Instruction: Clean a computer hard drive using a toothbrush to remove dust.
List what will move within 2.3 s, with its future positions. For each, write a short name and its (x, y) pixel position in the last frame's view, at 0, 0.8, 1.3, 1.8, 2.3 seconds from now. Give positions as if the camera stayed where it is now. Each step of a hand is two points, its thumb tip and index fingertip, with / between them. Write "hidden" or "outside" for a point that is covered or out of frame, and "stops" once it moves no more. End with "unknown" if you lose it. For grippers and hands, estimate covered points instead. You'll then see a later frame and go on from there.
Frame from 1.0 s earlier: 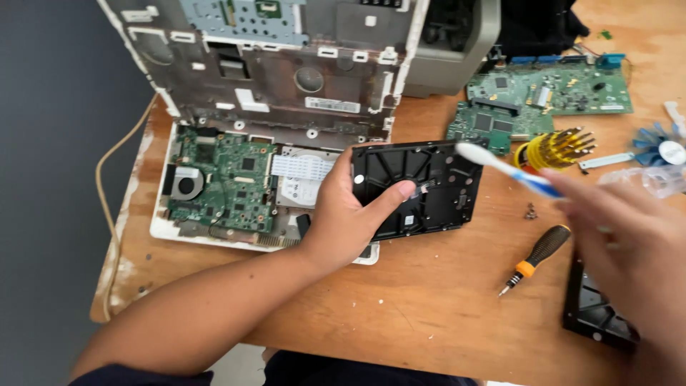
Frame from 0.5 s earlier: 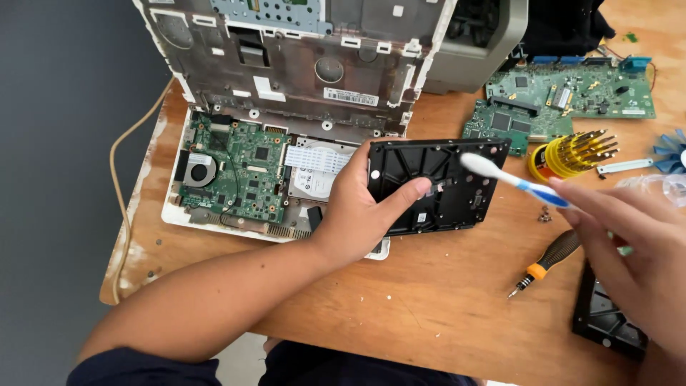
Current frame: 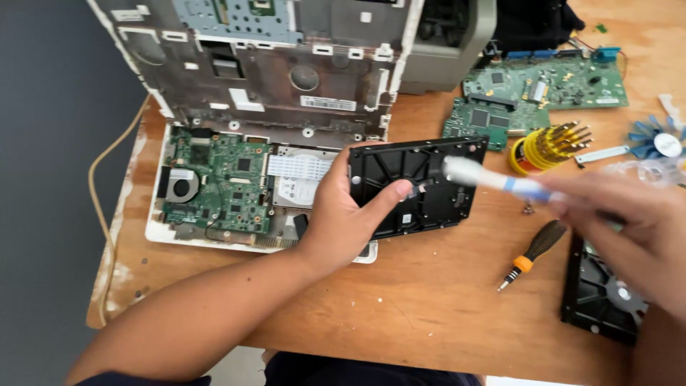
white and blue toothbrush: (512, 186) (505, 205) (497, 221) (524, 165) (518, 198)
left hand: (403, 183)/(384, 155) (407, 184)/(388, 155) (404, 180)/(385, 155) (385, 163)/(369, 152) (380, 159)/(372, 151)
right hand: (555, 211)/(526, 183) (554, 219)/(523, 194) (560, 222)/(530, 206) (565, 203)/(542, 183) (573, 221)/(549, 218)

